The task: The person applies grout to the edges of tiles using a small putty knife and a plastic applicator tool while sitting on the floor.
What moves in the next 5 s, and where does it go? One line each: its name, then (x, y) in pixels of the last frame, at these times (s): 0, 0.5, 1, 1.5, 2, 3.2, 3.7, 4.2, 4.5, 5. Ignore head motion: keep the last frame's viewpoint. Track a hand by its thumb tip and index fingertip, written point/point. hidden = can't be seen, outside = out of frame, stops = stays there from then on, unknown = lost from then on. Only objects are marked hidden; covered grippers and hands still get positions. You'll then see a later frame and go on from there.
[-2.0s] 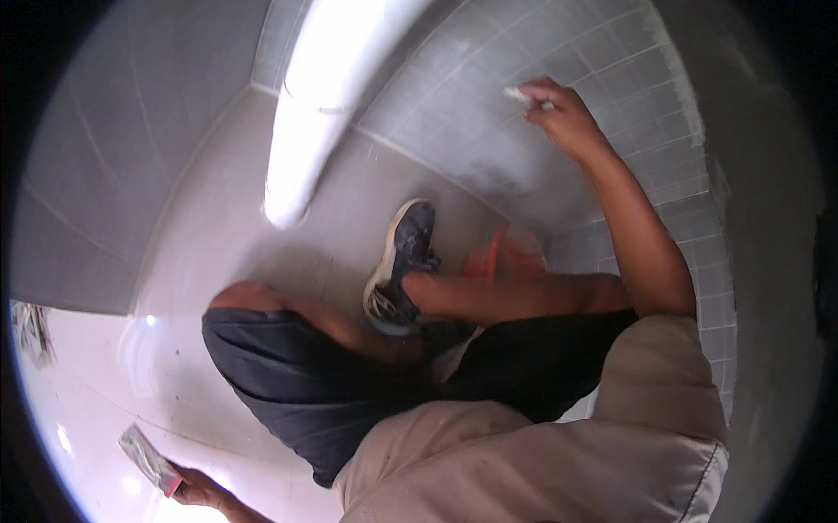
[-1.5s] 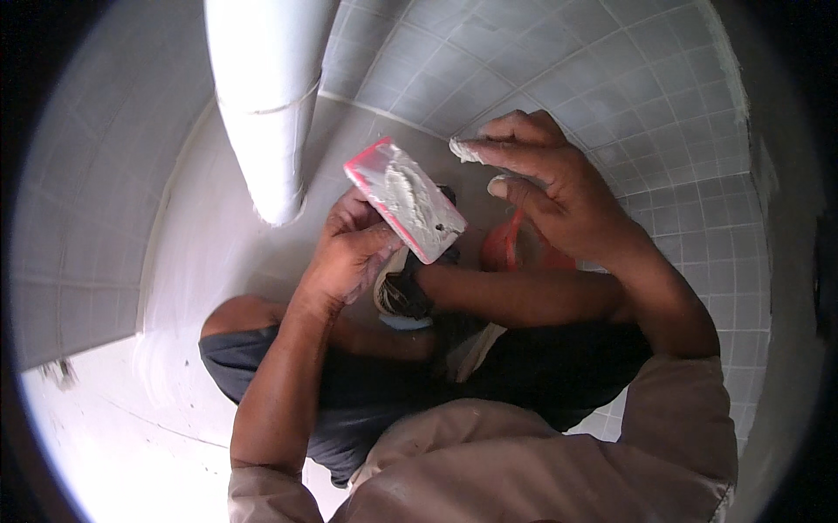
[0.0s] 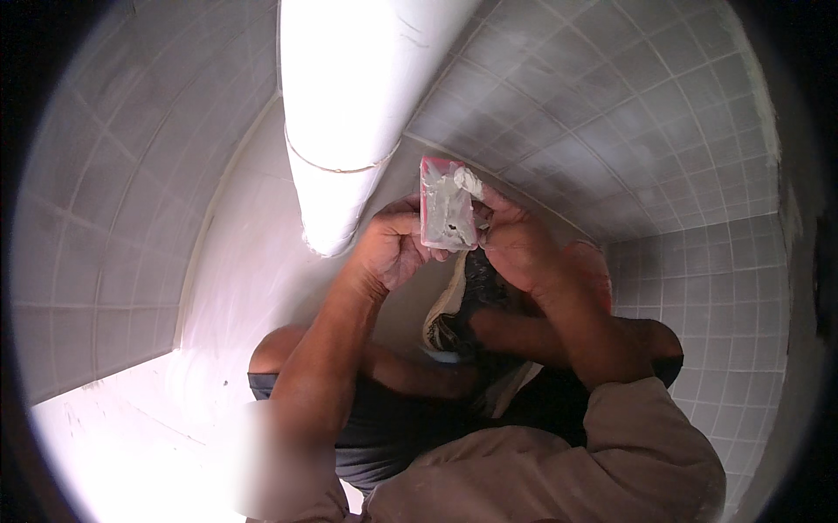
pink plastic grout applicator: (448, 205) (433, 198) (421, 200) (430, 200) (428, 201) (434, 202) (436, 203) (415, 200) (402, 199) (454, 234)
left hand: (428, 217)/(452, 198) (412, 214)/(436, 196) (406, 213)/(425, 195) (412, 214)/(428, 204) (412, 217)/(428, 208) (417, 214)/(432, 207) (414, 215)/(431, 207) (400, 212)/(412, 190) (389, 208)/(397, 191) (445, 242)/(443, 218)
right hand: (480, 238)/(461, 186) (486, 196)/(469, 162) (495, 178)/(489, 162) unknown

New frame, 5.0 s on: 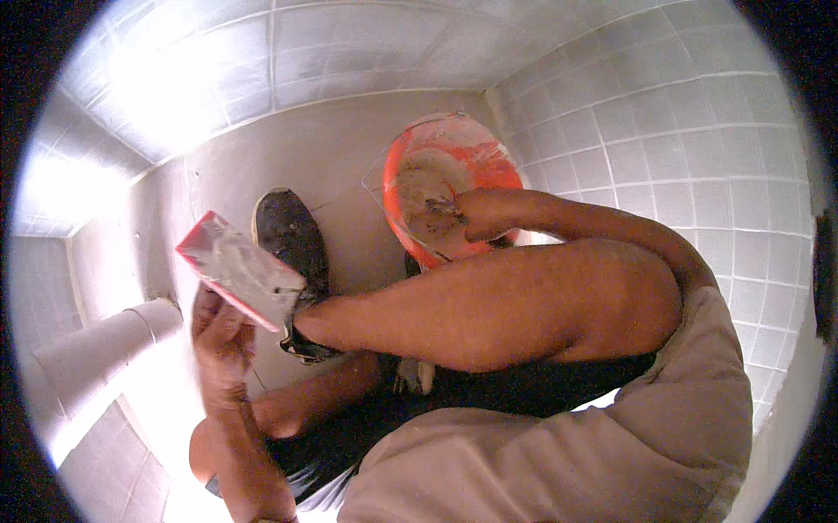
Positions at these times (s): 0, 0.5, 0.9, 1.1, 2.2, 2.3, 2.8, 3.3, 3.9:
pink plastic grout applicator: (241, 269) (377, 242) (355, 248) (349, 248) (405, 158) (402, 157) (358, 164) (258, 232) (240, 300)
small putty knife: (443, 207) (437, 205) (432, 204) (432, 231) (429, 129) (428, 132) (446, 134) (449, 241) (449, 241)
left hand: (229, 296)/(227, 257) (372, 250)/(371, 219) (354, 253)/(350, 228) (340, 257)/(336, 230) (401, 166)/(401, 134) (397, 165)/(396, 135) (347, 183)/(348, 143) (237, 254)/(256, 205) (220, 327)/(255, 267)
right hand: (469, 232)/(460, 218) (471, 196)/(458, 193) (458, 216)/(446, 218) (444, 231)/(432, 235) (465, 166)/(446, 137) (464, 161)/(447, 135) (502, 140)/(481, 127) (418, 120)/(371, 98) (264, 275)/(193, 267)

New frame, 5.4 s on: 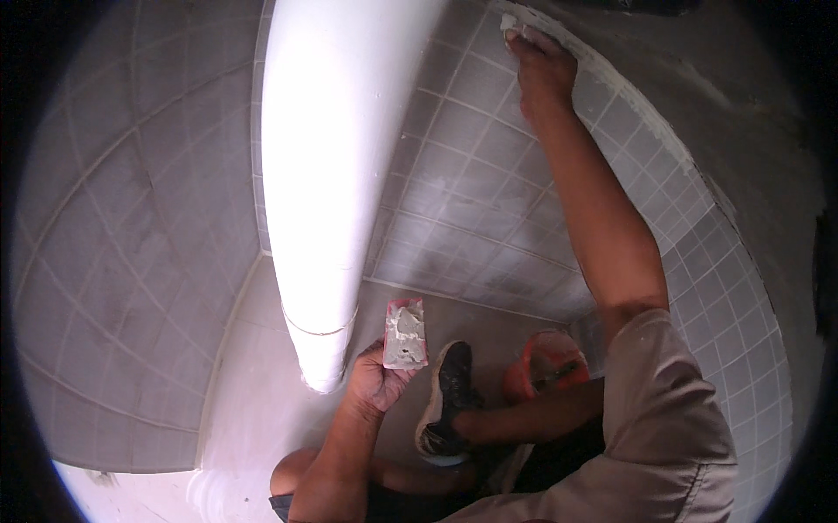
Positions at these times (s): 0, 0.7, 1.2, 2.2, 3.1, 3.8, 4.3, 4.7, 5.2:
right hand: (504, 35)/(511, 30) (520, 10)/(528, 12) (530, 52)/(537, 34) (491, 35)/(514, 1) (520, 41)/(526, 4) (538, 56)/(531, 26) (505, 15)/(508, 6) (535, 34)/(547, 24) (538, 43)/(565, 29)

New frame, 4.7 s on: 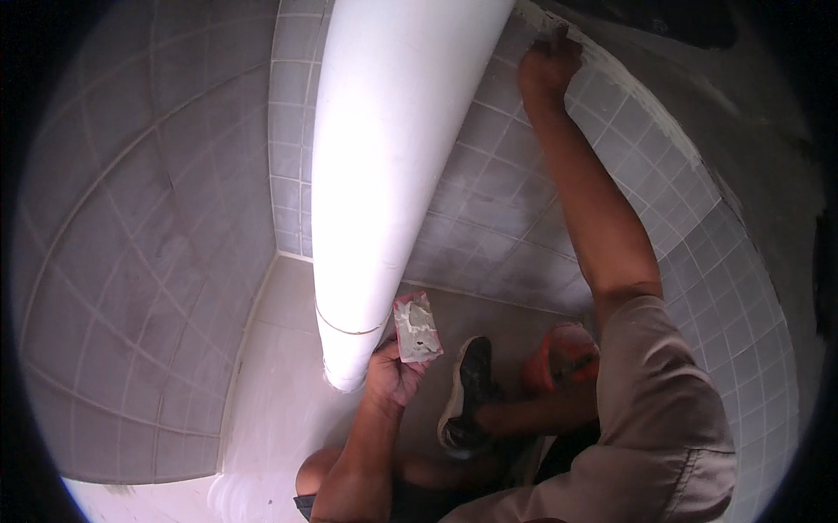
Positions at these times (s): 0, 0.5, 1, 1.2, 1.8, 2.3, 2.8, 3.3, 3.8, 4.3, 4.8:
right hand: (535, 35)/(546, 25) (538, 44)/(564, 30) (508, 30)/(540, 16) (489, 16)/(515, 7) (515, 53)/(537, 25) (451, 21)/(469, 1) (504, 42)/(529, 15) (551, 61)/(566, 32) (516, 48)/(552, 31) (501, 52)/(524, 27) (440, 323)/(422, 302)

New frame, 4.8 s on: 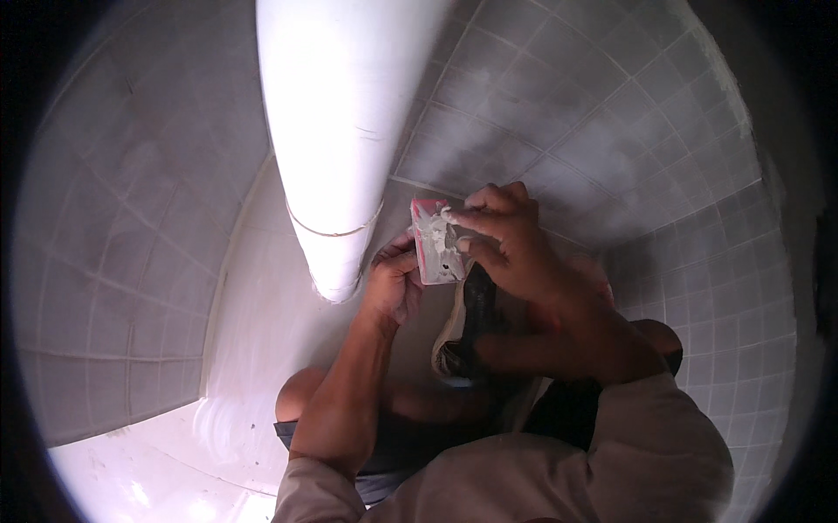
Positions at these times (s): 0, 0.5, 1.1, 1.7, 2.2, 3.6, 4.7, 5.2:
pink plastic grout applicator: (437, 242) (431, 243) (411, 240) (421, 242) stops
left hand: (426, 250)/(433, 226) (422, 250)/(425, 231) (403, 249)/(405, 231) (408, 250)/(413, 234) (419, 246)/(421, 228) (408, 247)/(415, 228) stops
right hand: (471, 240)/(454, 212) (452, 257)/(448, 232) (497, 141)/(502, 137) outside outside outside unknown

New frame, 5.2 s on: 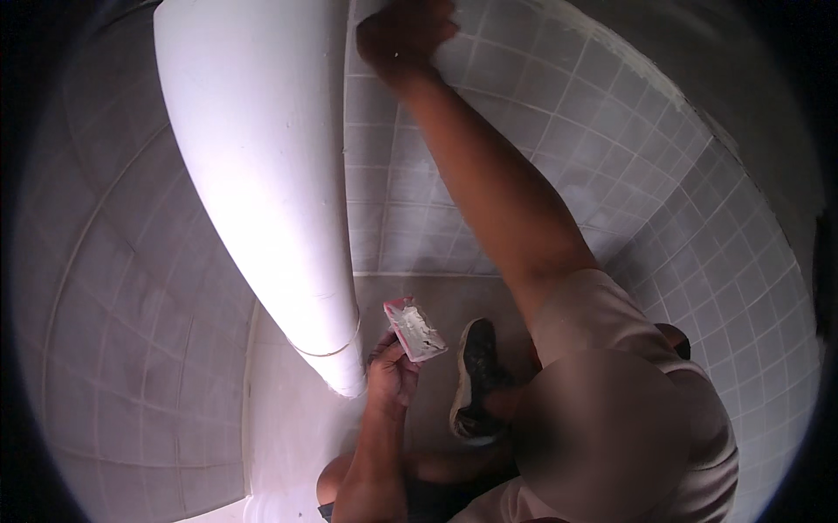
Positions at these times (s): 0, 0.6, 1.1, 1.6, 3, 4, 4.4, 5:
right hand: (391, 12)/outside outside (360, 8)/outside outside (454, 5)/outside outside outside (431, 193)/(417, 172)

